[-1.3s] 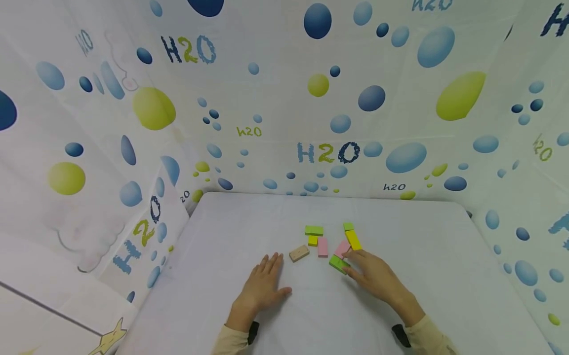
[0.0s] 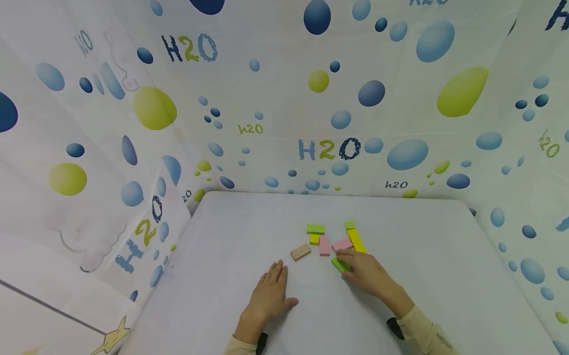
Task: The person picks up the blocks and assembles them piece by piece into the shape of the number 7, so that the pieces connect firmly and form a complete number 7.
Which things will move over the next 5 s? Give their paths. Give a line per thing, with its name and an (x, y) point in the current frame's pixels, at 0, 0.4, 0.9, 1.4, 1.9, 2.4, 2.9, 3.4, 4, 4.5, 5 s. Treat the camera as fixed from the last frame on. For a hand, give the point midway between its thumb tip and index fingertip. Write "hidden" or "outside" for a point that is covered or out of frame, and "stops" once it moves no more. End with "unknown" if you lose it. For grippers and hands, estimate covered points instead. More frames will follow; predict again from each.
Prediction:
green rectangular block: (340, 264) (341, 266) (341, 268) (341, 270) (341, 273) (340, 276) (338, 281) (337, 285) (336, 291) stops
right hand: (332, 267) (332, 268) (335, 277) (336, 277) (333, 275) (332, 276) (331, 281) (329, 285) (329, 291) (327, 294) (327, 285)

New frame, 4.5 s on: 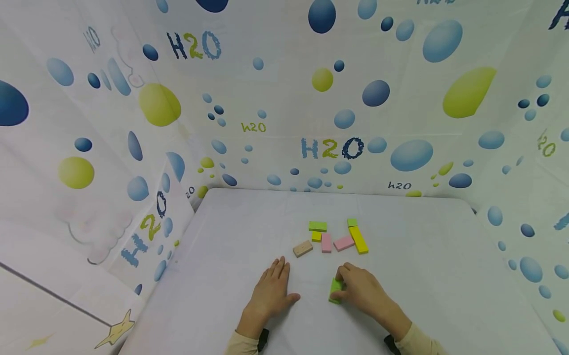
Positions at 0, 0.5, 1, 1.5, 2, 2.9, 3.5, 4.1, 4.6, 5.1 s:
pink rectangular block: (343, 242) (343, 242) (343, 242) (343, 242) (343, 242) (342, 242) (343, 243) (343, 246) (342, 251) (340, 256)
right hand: (328, 290) (328, 281) (334, 262) (336, 253) (335, 248) (337, 246) (337, 246) (338, 249) (336, 253) (334, 258)

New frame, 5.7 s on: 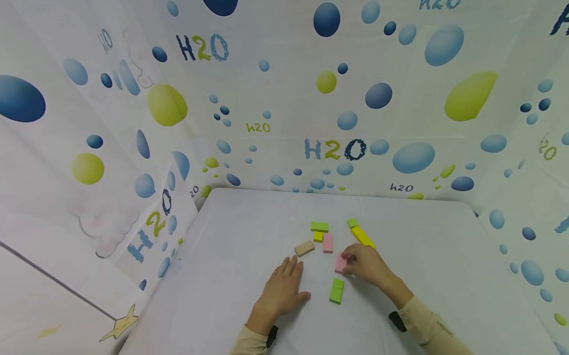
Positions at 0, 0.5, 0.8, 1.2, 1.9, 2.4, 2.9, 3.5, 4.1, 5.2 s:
green rectangular block: (336, 290) (336, 290) (336, 290) (336, 290) (336, 292) (335, 296) (334, 299) (334, 301) stops
pink rectangular block: (341, 263) (341, 267) (340, 269) (341, 269) (341, 272) (339, 275) (339, 277) stops
left hand: (298, 278) (304, 278) (306, 279) (309, 279) (315, 282) (319, 283) (324, 286) (327, 288) stops
right hand: (334, 265) (334, 269) (334, 271) (334, 272) (334, 274) (334, 277) (333, 280) (333, 282) (333, 283) (331, 260)

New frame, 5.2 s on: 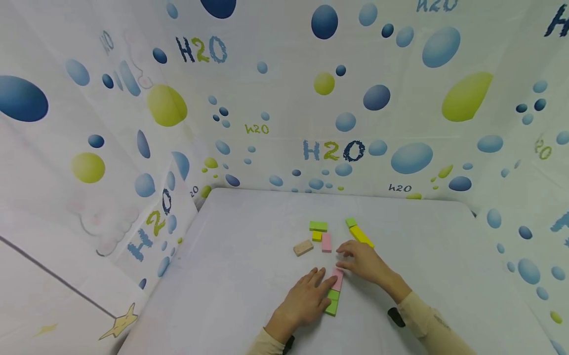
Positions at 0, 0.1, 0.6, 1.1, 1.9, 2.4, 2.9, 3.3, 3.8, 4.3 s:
pink rectangular block: (326, 242) (326, 242) (326, 242) (327, 242) (326, 242) (330, 245) (334, 247) (337, 250) (339, 254) (339, 256)
right hand: (329, 259) (329, 257) (326, 245) (322, 244) (321, 245) (325, 247) (329, 250) (331, 253) (332, 256) (333, 258)

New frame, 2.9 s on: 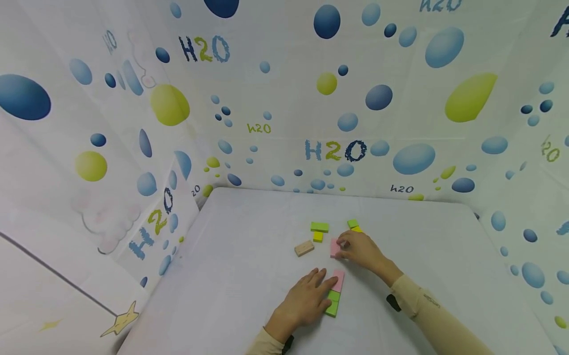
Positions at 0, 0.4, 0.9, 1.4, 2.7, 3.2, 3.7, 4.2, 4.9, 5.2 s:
pink rectangular block: (335, 248) (338, 251) (340, 254) (340, 256) (340, 261) stops
right hand: (330, 250) (332, 253) (333, 256) (334, 259) (333, 263) stops

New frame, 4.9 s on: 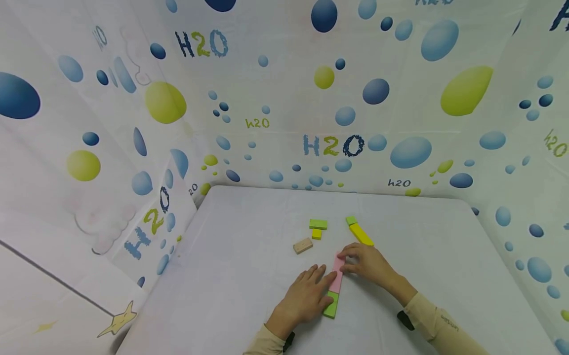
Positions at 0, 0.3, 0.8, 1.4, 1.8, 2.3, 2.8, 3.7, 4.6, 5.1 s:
right hand: (333, 263) (333, 263) (333, 263) (335, 256) (348, 238) (354, 231) (353, 234) (350, 234) (345, 234) (343, 234)

